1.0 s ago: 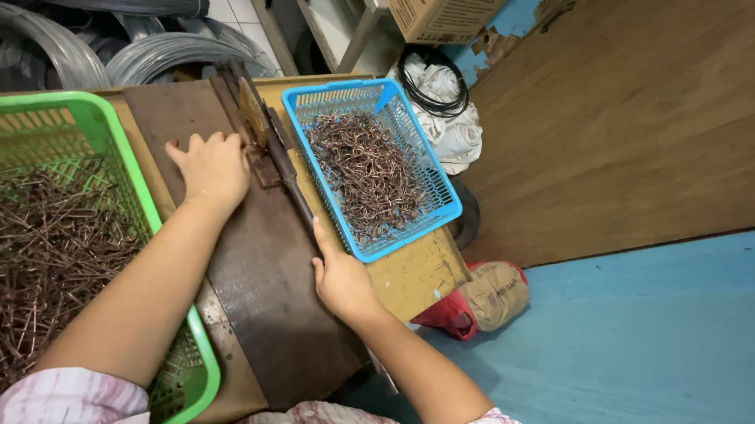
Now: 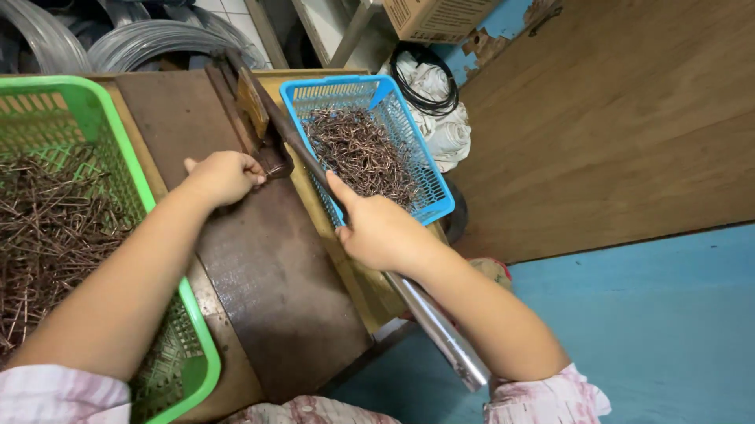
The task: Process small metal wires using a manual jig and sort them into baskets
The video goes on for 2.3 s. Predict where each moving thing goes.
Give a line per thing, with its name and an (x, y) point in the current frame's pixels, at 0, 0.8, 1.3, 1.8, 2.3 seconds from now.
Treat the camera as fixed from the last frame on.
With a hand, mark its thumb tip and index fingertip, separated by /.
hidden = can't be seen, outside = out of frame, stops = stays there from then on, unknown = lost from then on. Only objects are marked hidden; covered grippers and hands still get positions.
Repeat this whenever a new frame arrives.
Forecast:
long metal jig lever: (332, 197) (309, 217) stops
left hand: (260, 180)/(262, 180) (280, 188)/(280, 178) (275, 182)/(274, 171) (197, 242)/(196, 237) (279, 238)/(228, 129)
right hand: (342, 232)/(331, 175) (313, 259)/(313, 210) stops

